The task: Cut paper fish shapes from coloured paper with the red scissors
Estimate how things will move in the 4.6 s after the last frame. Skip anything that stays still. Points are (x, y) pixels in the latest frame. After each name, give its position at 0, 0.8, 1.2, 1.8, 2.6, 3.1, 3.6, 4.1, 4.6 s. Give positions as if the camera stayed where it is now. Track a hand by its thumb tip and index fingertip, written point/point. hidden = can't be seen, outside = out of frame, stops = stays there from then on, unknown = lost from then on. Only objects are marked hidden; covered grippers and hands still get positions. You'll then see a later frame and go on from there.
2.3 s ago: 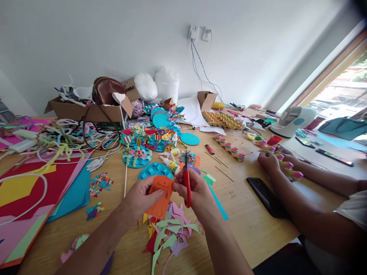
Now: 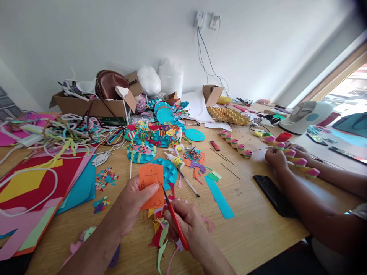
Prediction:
red-handled scissors: (174, 214) (178, 217) (177, 217) (178, 218) (177, 218) (177, 218) stops
orange paper stack with fish outline: (152, 186) (156, 189) (156, 190) (156, 191) (156, 192) (157, 194) (157, 196) (156, 198) (161, 200)
left hand: (163, 183)/(165, 181) (169, 187)/(166, 190) (169, 189)/(167, 191) (170, 190)/(168, 190) (168, 191)/(166, 192) (169, 193)/(169, 191) (170, 195)/(169, 196) (166, 187)/(166, 187) (171, 189)/(170, 187)
right hand: (160, 209)/(170, 223) (164, 209)/(169, 225) (167, 209)/(171, 226) (169, 212)/(168, 228) (166, 211)/(169, 226) (166, 211)/(170, 228) (164, 210)/(171, 227) (165, 212)/(171, 228) (167, 210)/(163, 223)

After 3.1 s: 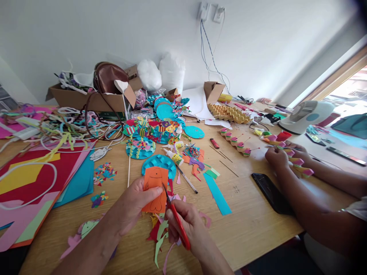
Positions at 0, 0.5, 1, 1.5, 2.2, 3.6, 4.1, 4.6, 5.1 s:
orange paper stack with fish outline: (155, 189) (155, 192) (155, 194) (160, 196) (162, 198) (161, 202) (161, 204) stops
right hand: (165, 206)/(167, 223) (162, 205)/(169, 222) (163, 207)/(169, 223) (166, 205)/(161, 218) (167, 206)/(161, 219) stops

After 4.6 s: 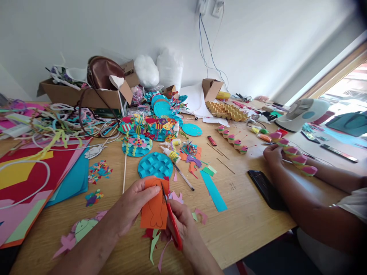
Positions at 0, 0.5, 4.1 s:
orange paper stack with fish outline: (155, 202) (153, 203) (143, 212)
left hand: (166, 187)/(165, 191) (163, 185)/(163, 191) (163, 201)/(164, 203)
right hand: (161, 205)/(156, 222) (161, 204)/(156, 220) (167, 217)/(171, 230)

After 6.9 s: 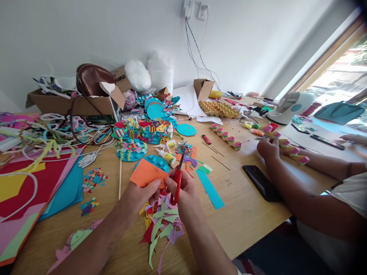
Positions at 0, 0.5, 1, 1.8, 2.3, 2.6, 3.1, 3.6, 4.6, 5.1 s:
red-handled scissors: (178, 178) (169, 213) (174, 209) (176, 208) (177, 208) (176, 211) (176, 212) (175, 214) stops
orange paper stack with fish outline: (149, 175) (141, 173) (145, 176) (151, 180) (150, 180) (149, 180) (149, 179) (148, 180) stops
left hand: (161, 180)/(158, 190) (155, 174)/(155, 181) unknown
right hand: (167, 177)/(170, 179) (158, 203)/(157, 218) (164, 197)/(161, 215) (168, 198)/(162, 214) (168, 201)/(163, 216) (168, 201)/(167, 218) (167, 203)/(169, 222) (165, 204)/(167, 222) (163, 205)/(169, 224) (163, 207)/(167, 225)

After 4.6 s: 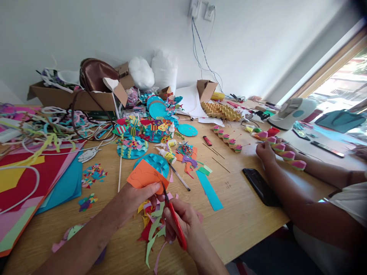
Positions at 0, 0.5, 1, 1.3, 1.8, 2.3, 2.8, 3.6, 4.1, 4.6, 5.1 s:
orange paper stack with fish outline: (148, 178) (148, 180) (147, 180) (149, 180) (148, 182) (149, 183) (149, 183) (152, 185) (153, 186) (153, 186) (155, 189)
left hand: (160, 185)/(162, 191) (161, 187)/(163, 194) (159, 189)/(163, 197) (160, 187)/(160, 196) (159, 191)/(159, 198) (159, 187)/(159, 195) (160, 184)/(159, 191) (162, 187)/(155, 200) (165, 189)/(158, 199) (164, 189)/(157, 199) (167, 191)/(159, 203)
right hand: (163, 204)/(168, 224) (163, 206)/(166, 224) (162, 209)/(167, 228) (163, 210)/(166, 226) (161, 211)/(166, 229) (161, 209)/(167, 227) (162, 209)/(167, 227) (164, 207)/(159, 221) (163, 206)/(154, 218) stops

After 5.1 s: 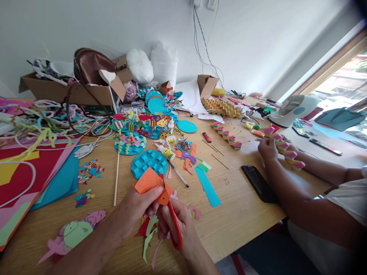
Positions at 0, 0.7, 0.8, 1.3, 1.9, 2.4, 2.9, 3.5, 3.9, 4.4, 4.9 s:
red-handled scissors: (172, 213) (173, 214) (173, 214) (172, 215) (171, 216) (171, 217) (172, 216) (174, 211) (170, 207) (189, 174) (179, 160)
orange paper stack with fish outline: (153, 186) (152, 186) (152, 186) (151, 188) (150, 190) (150, 190) (151, 191) (157, 182) (160, 166) (161, 172) (156, 154)
left hand: (165, 188)/(157, 200) (164, 189)/(155, 201) (163, 189)/(155, 201) (161, 191)/(154, 203) (159, 193)/(152, 204) (158, 195)/(148, 206) (159, 197)/(151, 209) (164, 190)/(162, 194) (161, 173)/(156, 177) (157, 176)/(154, 179) (149, 156)/(146, 162)
right hand: (163, 204)/(153, 214) (164, 206)/(154, 218) (163, 206)/(155, 219) (163, 208)/(153, 221) (161, 209)/(150, 222) (160, 212)/(157, 225) (162, 211)/(154, 225) (167, 205)/(158, 218) (163, 203)/(160, 218) (171, 178)/(179, 173) (162, 159)/(170, 158)

